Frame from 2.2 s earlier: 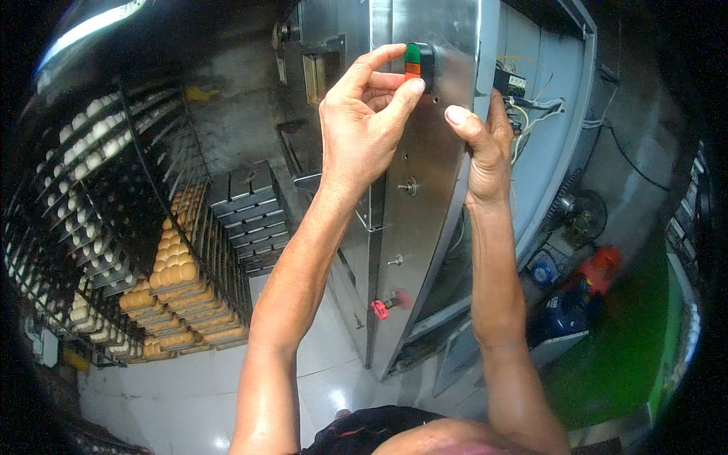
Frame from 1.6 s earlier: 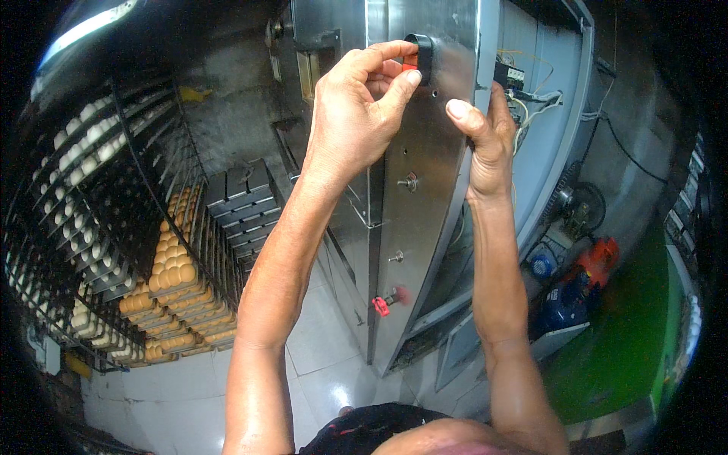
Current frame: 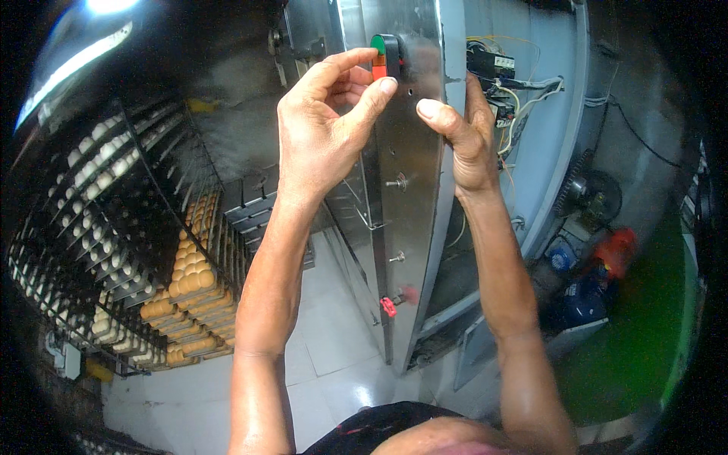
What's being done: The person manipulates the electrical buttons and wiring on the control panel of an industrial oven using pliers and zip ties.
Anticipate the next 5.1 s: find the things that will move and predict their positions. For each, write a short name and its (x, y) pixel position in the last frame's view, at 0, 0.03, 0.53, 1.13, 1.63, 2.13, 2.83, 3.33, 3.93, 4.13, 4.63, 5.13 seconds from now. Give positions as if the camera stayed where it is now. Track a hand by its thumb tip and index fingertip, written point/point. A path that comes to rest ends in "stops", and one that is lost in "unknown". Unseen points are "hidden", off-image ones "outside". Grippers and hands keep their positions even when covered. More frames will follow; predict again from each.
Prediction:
green and red push-button head: (384, 58) (384, 57) (378, 59) (375, 61) (368, 62) (371, 63) (373, 61) stops
left hand: (391, 88)/(376, 55) (390, 87)/(376, 54) (382, 87)/(370, 52) (362, 85)/(357, 43) (359, 84)/(355, 41) (363, 80)/(354, 43) (363, 93)/(361, 57) (378, 82)/(363, 38) (383, 79)/(365, 37) stops
right hand: (423, 107)/(431, 68) (423, 107)/(430, 67) (416, 110)/(427, 69) (408, 107)/(426, 66) (411, 110)/(423, 69) (407, 107)/(425, 61) (409, 110)/(427, 69) (416, 106)/(425, 63) (428, 97)/(431, 54) (427, 97)/(428, 58) (455, 76)/(429, 63) (433, 75)/(421, 57)

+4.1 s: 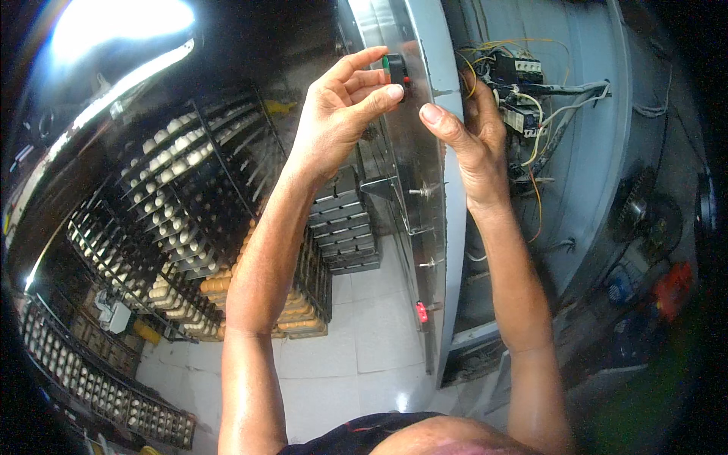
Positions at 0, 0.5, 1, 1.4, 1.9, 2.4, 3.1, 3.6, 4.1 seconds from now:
right hand: (428, 110)/(443, 69) (470, 85)/(450, 74) (454, 85)/(445, 68) (461, 88)/(451, 72) (429, 110)/(437, 72) (430, 118)/(438, 76) (421, 117)/(430, 78) stops

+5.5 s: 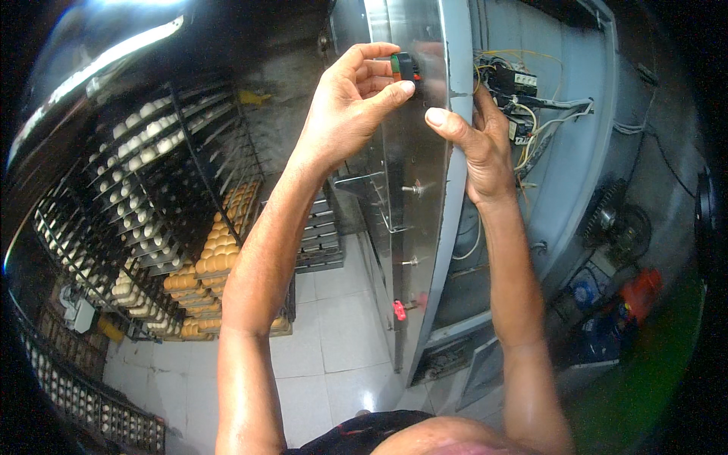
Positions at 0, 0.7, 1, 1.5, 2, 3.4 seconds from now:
green and red push-button head: (403, 69) (407, 71) (408, 72) (413, 72) (417, 72) (482, 80)
left hand: (412, 91)/(398, 53) (424, 100)/(405, 52) (424, 99)/(406, 52) (426, 100)/(402, 48) (426, 105)/(407, 48) (324, 365)/(329, 355)
right hand: (435, 118)/(440, 68) (483, 85)/(442, 70) (475, 83)/(447, 71) (474, 87)/(447, 83) (471, 93)/(451, 90) (503, 61)/(510, 70)

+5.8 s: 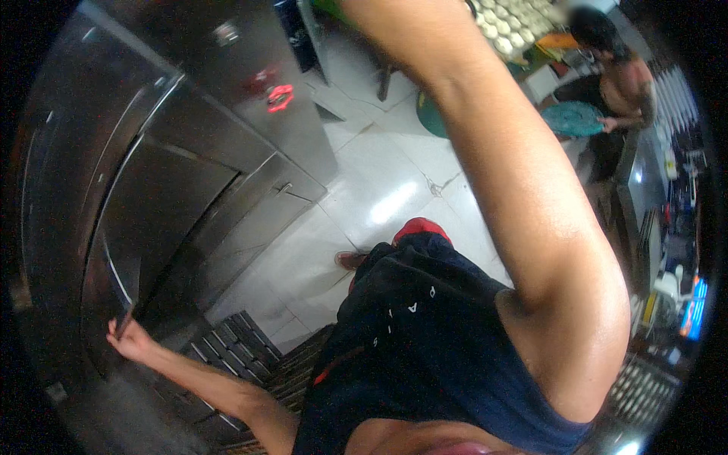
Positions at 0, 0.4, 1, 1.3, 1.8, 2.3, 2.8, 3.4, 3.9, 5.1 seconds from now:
left hand: (109, 336)/(113, 325) (254, 303)/(264, 302) (329, 190)/(328, 191) (400, 156)/(398, 155) (557, 13)/outside (464, 36)/(445, 25) (365, 36)/(341, 31) unknown

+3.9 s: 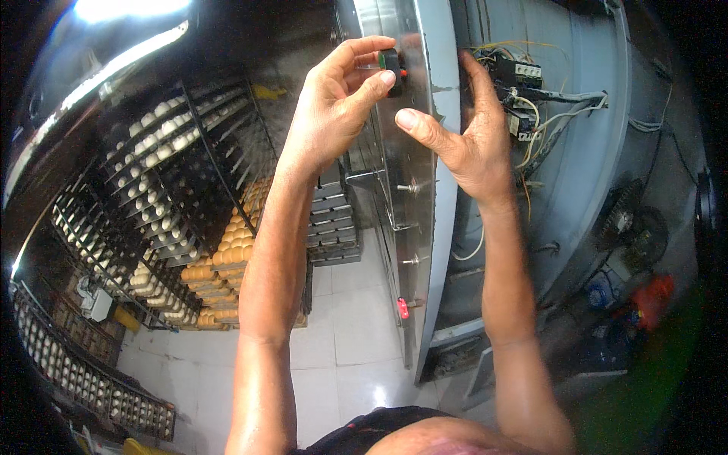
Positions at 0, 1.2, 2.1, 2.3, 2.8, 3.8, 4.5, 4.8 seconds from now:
green and red push-button head: (390, 69) (381, 63) (383, 71) (375, 72) (349, 106) (357, 206) (370, 227) (374, 234)
switch contact block with yellow wires: hidden hidden hidden hidden hidden (495, 79) (498, 71) (524, 67)
left hand: (400, 79)/(394, 46) (388, 81)/(374, 49) (390, 78)/(376, 52) (382, 78)/(374, 50) (357, 111)/(353, 80) (360, 220)/(356, 185) (374, 245)/(372, 206) (377, 250)/(377, 214)
right hand: (407, 116)/(437, 59) (419, 94)/(436, 55) (433, 82)/(439, 52) (439, 84)/(442, 56) (459, 85)/(455, 62) (490, 89)/(504, 67) (505, 86)/(528, 69) (548, 89)/(537, 68)

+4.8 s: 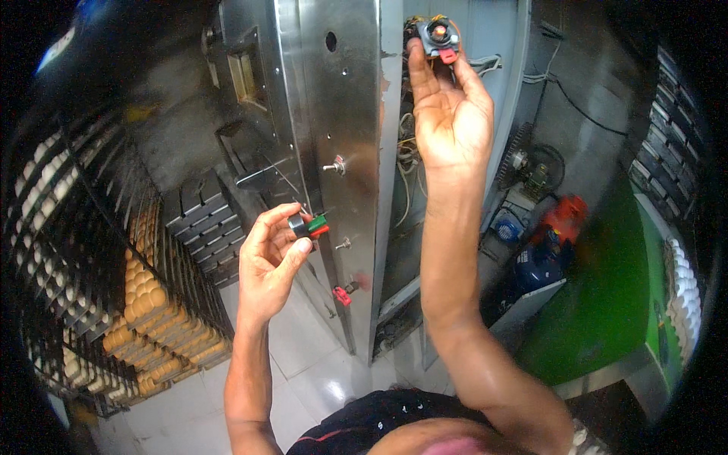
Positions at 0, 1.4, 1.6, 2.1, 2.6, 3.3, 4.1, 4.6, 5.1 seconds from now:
green and red push-button head: (304, 227) (365, 135) (354, 152) (354, 157) (366, 154) (370, 144) (363, 144) (368, 143) (368, 141)
switch contact block with yellow wires: (439, 36) (415, 99) (413, 112) (413, 120) (420, 119) (423, 116) (420, 118) (425, 118) (417, 121)
left hand: (310, 244)/(298, 206) (390, 155)/(344, 105) (376, 171)/(334, 117) (376, 177)/(334, 125) (386, 175)/(346, 123) (385, 169)/(358, 114) (379, 171)/(349, 118) (385, 169)/(359, 114) (386, 164)/(360, 111)
right hand: (463, 54)/(450, 37) (435, 111)/(426, 64) (424, 130)/(422, 74) (420, 138)/(425, 88) (426, 133)/(423, 88) (427, 129)/(426, 89) (425, 132)/(421, 88) (430, 128)/(417, 96) (425, 125)/(414, 92)

